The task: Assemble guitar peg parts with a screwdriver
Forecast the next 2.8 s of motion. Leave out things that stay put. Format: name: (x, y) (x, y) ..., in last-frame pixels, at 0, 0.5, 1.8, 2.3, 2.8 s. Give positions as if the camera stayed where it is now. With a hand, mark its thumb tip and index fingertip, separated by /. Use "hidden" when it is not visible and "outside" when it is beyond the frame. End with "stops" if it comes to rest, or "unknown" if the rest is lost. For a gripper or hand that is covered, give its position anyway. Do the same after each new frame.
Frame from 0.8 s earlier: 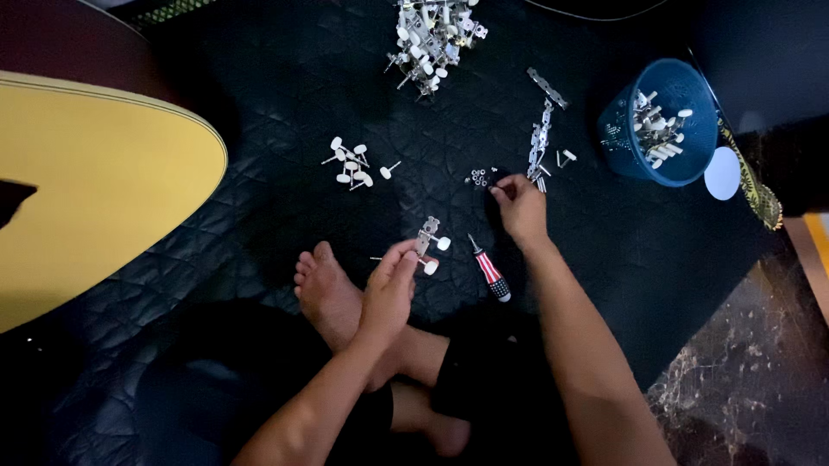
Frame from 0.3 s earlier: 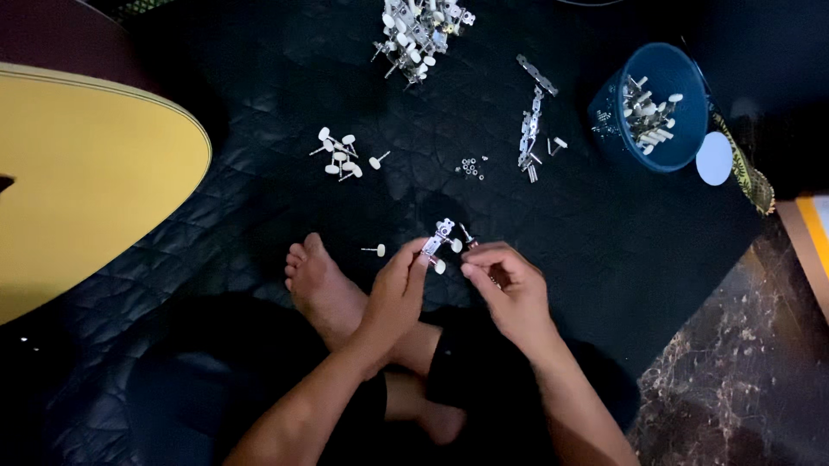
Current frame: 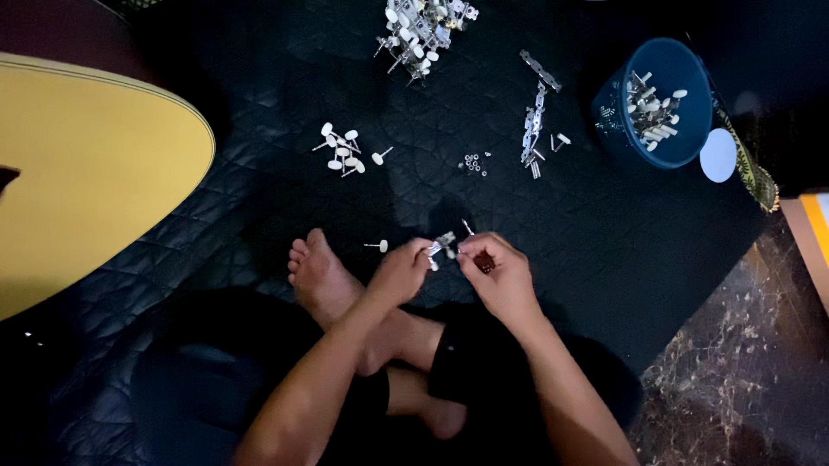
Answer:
metal guitar tuner plate with white pegs: (440, 247) (426, 250) stops
right hand: (460, 257)/(459, 248) (439, 246)/(431, 241) (425, 244)/(420, 249) (427, 244)/(425, 244) (430, 251)/(424, 253)

